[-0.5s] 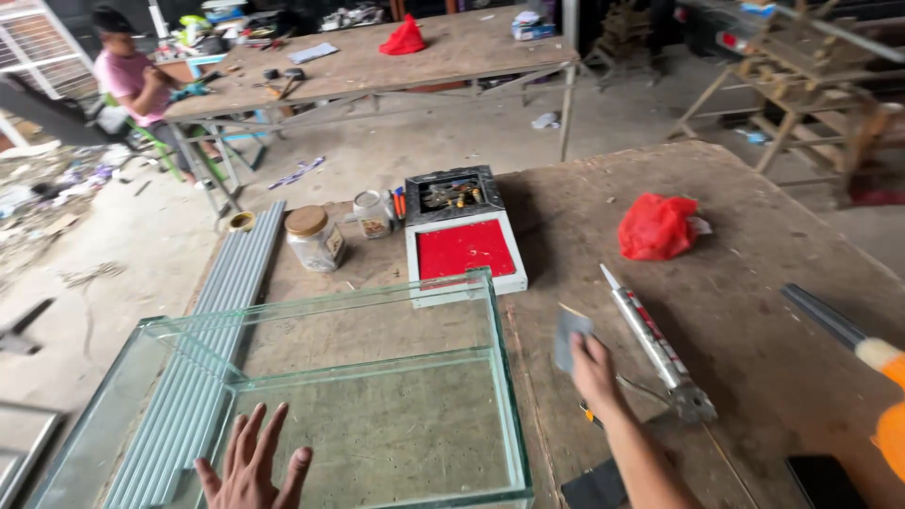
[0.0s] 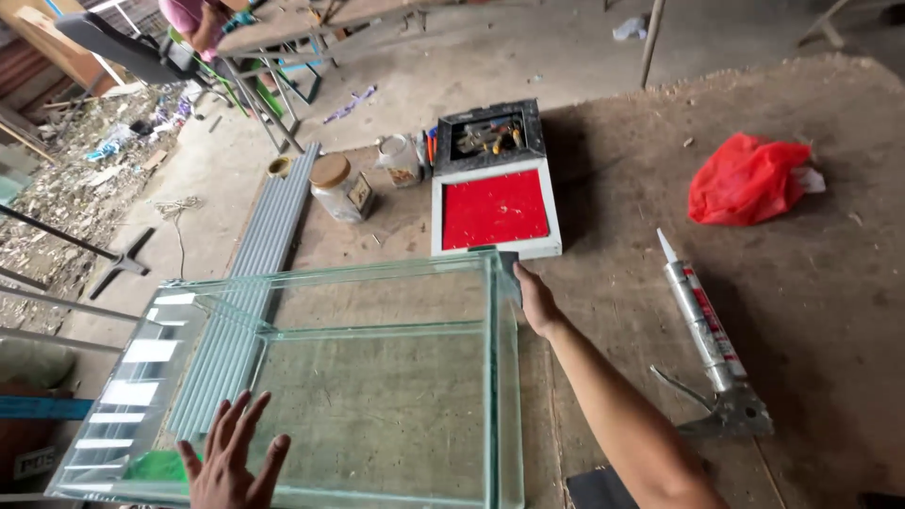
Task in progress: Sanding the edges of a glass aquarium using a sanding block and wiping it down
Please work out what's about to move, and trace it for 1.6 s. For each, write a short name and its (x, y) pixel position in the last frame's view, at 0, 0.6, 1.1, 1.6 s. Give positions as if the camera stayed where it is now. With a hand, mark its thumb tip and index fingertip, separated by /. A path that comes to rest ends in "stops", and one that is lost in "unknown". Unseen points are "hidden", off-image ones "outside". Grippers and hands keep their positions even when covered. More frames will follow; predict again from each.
grey sandpaper pad: (509, 273) (504, 284) (603, 417) outside
left hand: (287, 435)/(267, 390) (270, 438)/(249, 390) outside/(504, 484) outside/(510, 503)
right hand: (520, 262)/(509, 255) (511, 291)/(500, 292) (627, 403)/(617, 404) outside

